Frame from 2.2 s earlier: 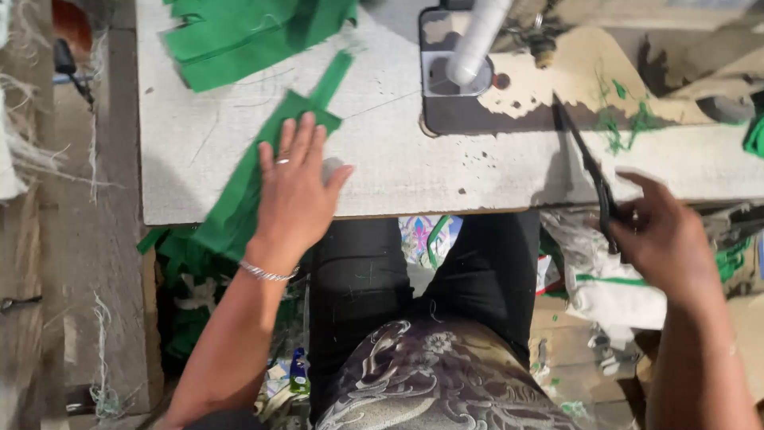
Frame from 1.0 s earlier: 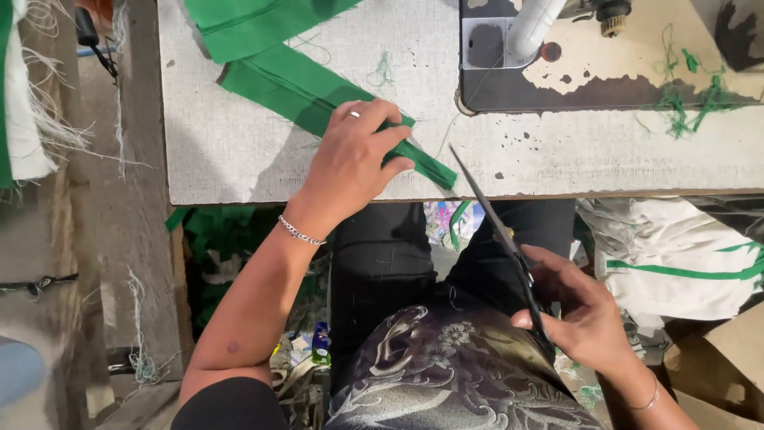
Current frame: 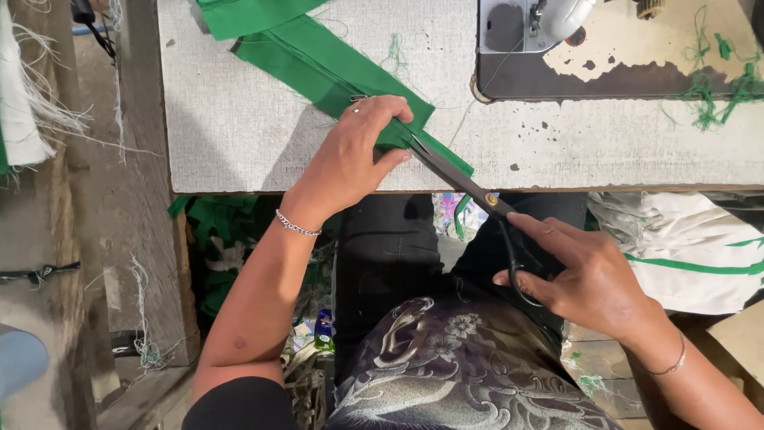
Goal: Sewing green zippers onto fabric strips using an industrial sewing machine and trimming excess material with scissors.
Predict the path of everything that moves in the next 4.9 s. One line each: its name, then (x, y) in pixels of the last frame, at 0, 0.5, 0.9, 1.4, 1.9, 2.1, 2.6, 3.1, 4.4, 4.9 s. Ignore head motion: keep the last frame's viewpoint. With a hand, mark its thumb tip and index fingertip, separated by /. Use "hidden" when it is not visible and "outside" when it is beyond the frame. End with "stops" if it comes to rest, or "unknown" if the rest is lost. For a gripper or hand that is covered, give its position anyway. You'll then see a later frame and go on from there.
black tailor scissors: (491, 201) (561, 198) (544, 215) (478, 228) (478, 226) (477, 225) (557, 187) (498, 213) (473, 234) (585, 182)
green fabric strip with zipper: (334, 81) (327, 104) (310, 150) (393, 178) (400, 181) (404, 187) (394, 185) (369, 184) (387, 191) (43, 86)
left hand: (408, 156)/(408, 124) (405, 202)/(412, 150) (374, 165)/(379, 158) (370, 165)/(384, 151) (374, 171)/(384, 153) (371, 172)/(379, 152) (353, 175)/(355, 167) (327, 170)/(344, 151) (343, 183)/(357, 161) outside
right hand: (500, 281)/(510, 211) (553, 257)/(578, 208) (528, 299)/(562, 225) (478, 297)/(500, 239) (476, 293)/(500, 235) (476, 293)/(499, 237) (537, 261)/(568, 206) (499, 290)/(525, 221) (508, 309)/(490, 244) (585, 240)/(591, 194)

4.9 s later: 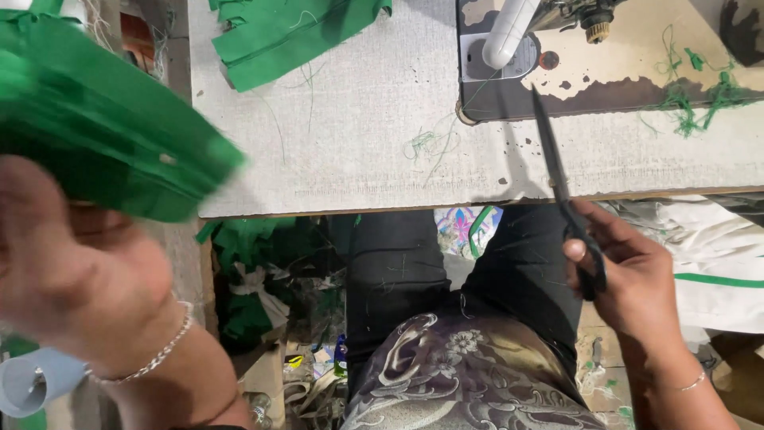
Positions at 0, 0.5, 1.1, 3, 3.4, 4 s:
black tailor scissors: (561, 191) (555, 198) (639, 100) stops
green fabric strip with zipper: (101, 134) (339, 151) (327, 164) hidden hidden hidden
left hand: (22, 165)/(19, 167) (407, 226)/(413, 200) (351, 209)/(343, 204) (232, 194)/(204, 183) (260, 221)/(256, 205) (265, 219)/(245, 201)
right hand: (569, 245)/(575, 203) (577, 239)/(566, 200) (541, 170)/(570, 124) unknown

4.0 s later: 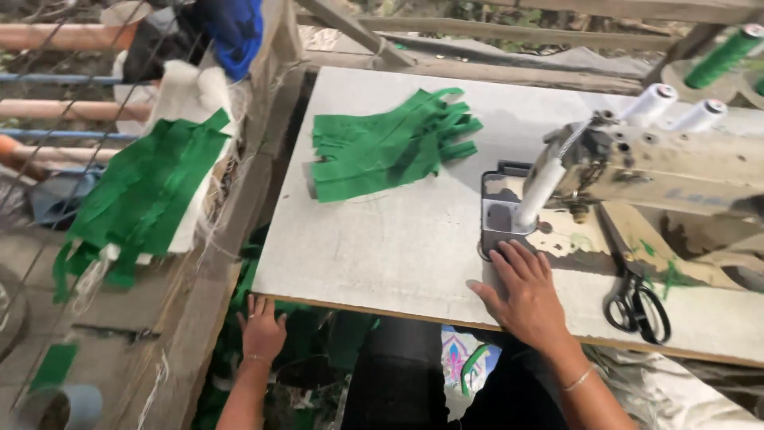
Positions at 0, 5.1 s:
left hand: (284, 316)/(271, 295) (397, 225)/(370, 190)

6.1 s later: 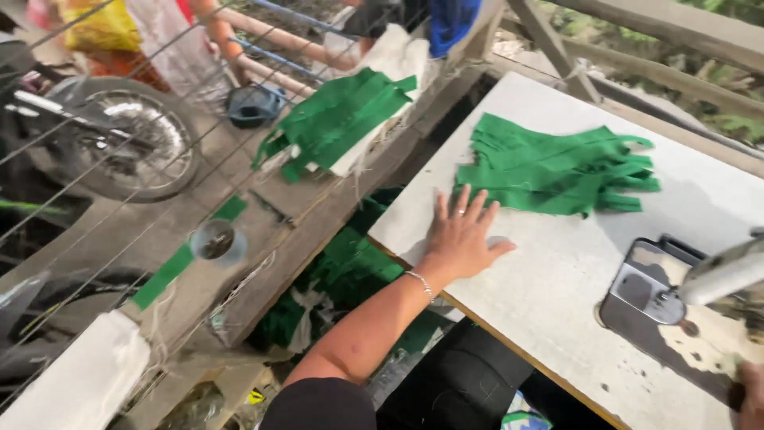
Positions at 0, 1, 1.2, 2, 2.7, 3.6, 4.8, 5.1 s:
green fabric strip with zipper: hidden (549, 270) (504, 290) (513, 298) (577, 262) (585, 250) (586, 246) (594, 248)
left hand: (516, 242)/(498, 200) (483, 280)/(494, 268) (462, 282)/(467, 253) (546, 397)/(567, 367) (613, 353)/(647, 325) (628, 335)/(648, 308) (621, 336)/(645, 309) (630, 334)/(653, 309)
right hand: (743, 355)/(737, 377) (752, 362)/outside (750, 364)/outside (633, 326)/(666, 310) (648, 343)/(663, 312) (645, 337)/(657, 312) stops

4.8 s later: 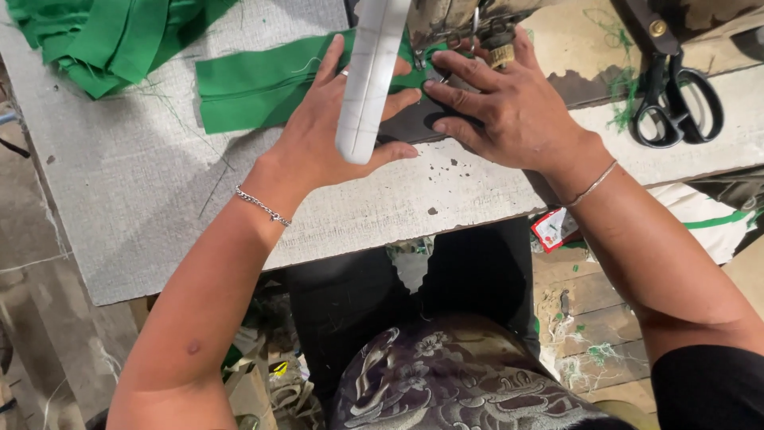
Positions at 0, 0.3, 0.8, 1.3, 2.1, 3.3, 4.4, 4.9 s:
black tailor scissors: (659, 42) (659, 42) (660, 36) (662, 29) (448, 252) (376, 256) (395, 305) (388, 317)
green fabric strip with zipper: (298, 81) (305, 79) (276, 48) (212, 182) (191, 263) (194, 260) (305, 254) (310, 263)
left hand: (414, 152)/(415, 96) (417, 147)/(415, 97) (403, 81)/(400, 33) (332, 147)/(280, 85) (290, 235)/(259, 203) (295, 251)/(282, 226) (272, 248)/(268, 217) (293, 264)/(274, 302)
right hand: (435, 126)/(427, 83) (437, 125)/(429, 87) (650, 77)/(662, 62) (653, 129)/(670, 75) (481, 332)/(464, 259) (407, 325)/(394, 256) (426, 374)/(424, 295) (420, 377)/(421, 301)

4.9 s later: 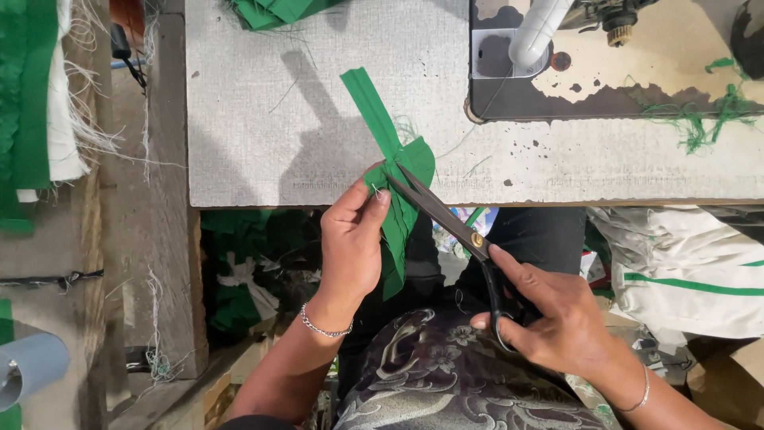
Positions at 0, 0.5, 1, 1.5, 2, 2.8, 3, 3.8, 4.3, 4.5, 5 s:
black tailor scissors: (477, 240) (491, 226) (509, 211) (627, 134) (678, 72) stops
green fabric strip with zipper: (401, 197) (410, 196) (396, 195) (265, 123) (163, 155) (408, 136) (409, 135) (415, 147) (417, 144) (438, 129) (418, 110)
left hand: (385, 195)/(361, 224) (389, 202)/(389, 173) (372, 202)/(357, 222) (320, 133)/(339, 108) (130, 186)/(117, 160) (448, 245)/(458, 195) (441, 227)/(448, 194) (421, 115)/(389, 60) (471, 138)/(495, 110) (475, 145)/(492, 121) (483, 125)/(497, 113)
right hand: (479, 321)/(496, 248) (480, 303)/(505, 239) (498, 286)/(526, 225) (599, 191)/(639, 142) (399, 210)/(385, 123) (591, 152)/(603, 126) (483, 203)/(480, 162) (434, 261)/(428, 190) (480, 200)/(497, 128) (605, 172)/(635, 134) unknown

